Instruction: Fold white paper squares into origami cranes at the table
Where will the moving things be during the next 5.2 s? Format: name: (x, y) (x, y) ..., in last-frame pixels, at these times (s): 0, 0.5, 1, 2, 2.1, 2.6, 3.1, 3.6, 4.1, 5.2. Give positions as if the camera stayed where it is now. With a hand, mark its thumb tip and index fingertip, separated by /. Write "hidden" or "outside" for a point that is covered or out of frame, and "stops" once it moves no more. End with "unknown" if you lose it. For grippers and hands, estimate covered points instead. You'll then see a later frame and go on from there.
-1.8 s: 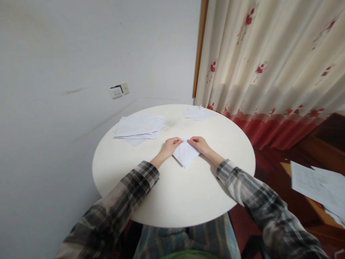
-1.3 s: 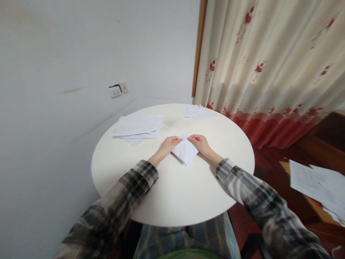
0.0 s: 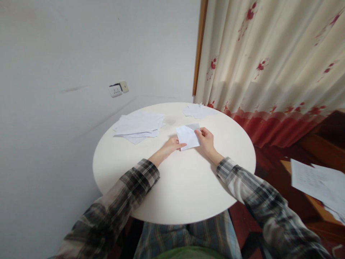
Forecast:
left hand: (188, 145)/(188, 141) (188, 141)/(187, 142) (183, 137)/(179, 143) (178, 135)/(178, 133) (178, 135)/(177, 131) (183, 141)/(178, 129) (184, 143)/(177, 127) (177, 141)/(181, 133) (179, 138)/(180, 141) (184, 146)/(190, 143)
right hand: (196, 131)/(195, 133) (199, 129)/(198, 131) (198, 130)/(197, 132) (195, 135)/(196, 134) (196, 134)/(197, 133) (197, 134)/(198, 133) (197, 134)/(198, 133) (193, 136)/(194, 135) (187, 141)/(187, 134) (192, 141)/(189, 138)

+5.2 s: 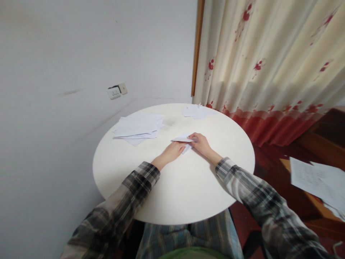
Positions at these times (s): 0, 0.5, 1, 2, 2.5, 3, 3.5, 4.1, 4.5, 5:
left hand: (185, 148)/(190, 144) (186, 147)/(188, 143) (184, 142)/(187, 140) (181, 145)/(182, 133) (183, 147)/(184, 135) (184, 146)/(188, 143) stops

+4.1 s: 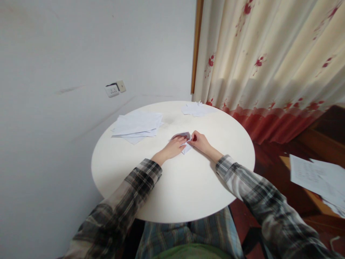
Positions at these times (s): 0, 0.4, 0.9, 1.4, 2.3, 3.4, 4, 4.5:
left hand: (185, 145)/(188, 141) (185, 144)/(188, 140) (185, 143)/(187, 143) (184, 142)/(186, 145) (186, 142)/(184, 143) (186, 141)/(182, 141) stops
right hand: (189, 142)/(193, 140) (189, 142)/(192, 140) (188, 142)/(188, 134) (188, 142)/(186, 134) (185, 144)/(183, 135) stops

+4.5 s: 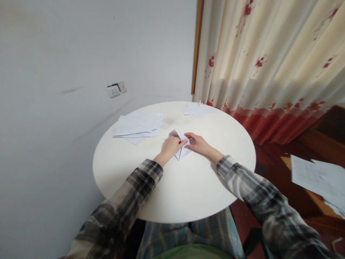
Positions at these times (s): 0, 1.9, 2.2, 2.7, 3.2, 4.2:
right hand: (186, 147)/(184, 136) (191, 142)/(186, 137) (190, 142)/(186, 137) (189, 143)/(187, 141) (190, 143)/(187, 144) (188, 140)/(191, 145)

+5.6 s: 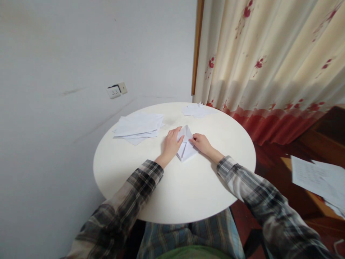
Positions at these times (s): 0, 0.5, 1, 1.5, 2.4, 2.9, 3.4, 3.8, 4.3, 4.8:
left hand: (183, 137)/(183, 129) (180, 141)/(180, 135) (180, 142)/(178, 133) (180, 142)/(178, 134) (180, 141)/(179, 134) (180, 137)/(180, 133) (178, 135)/(180, 133) (178, 135)/(180, 133) (181, 137)/(182, 134) (182, 139)/(185, 143)

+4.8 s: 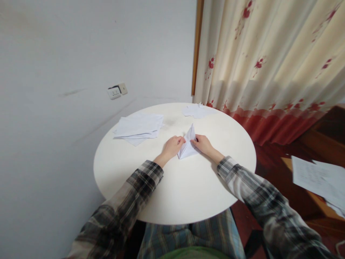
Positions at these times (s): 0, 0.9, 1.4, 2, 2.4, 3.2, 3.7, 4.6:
left hand: (182, 139)/(185, 143) (178, 139)/(180, 140) (179, 141)/(181, 142) (179, 142)/(182, 142) (182, 143)/(185, 142) (180, 141)/(183, 137) (182, 143)/(183, 143) (185, 142)/(186, 142)

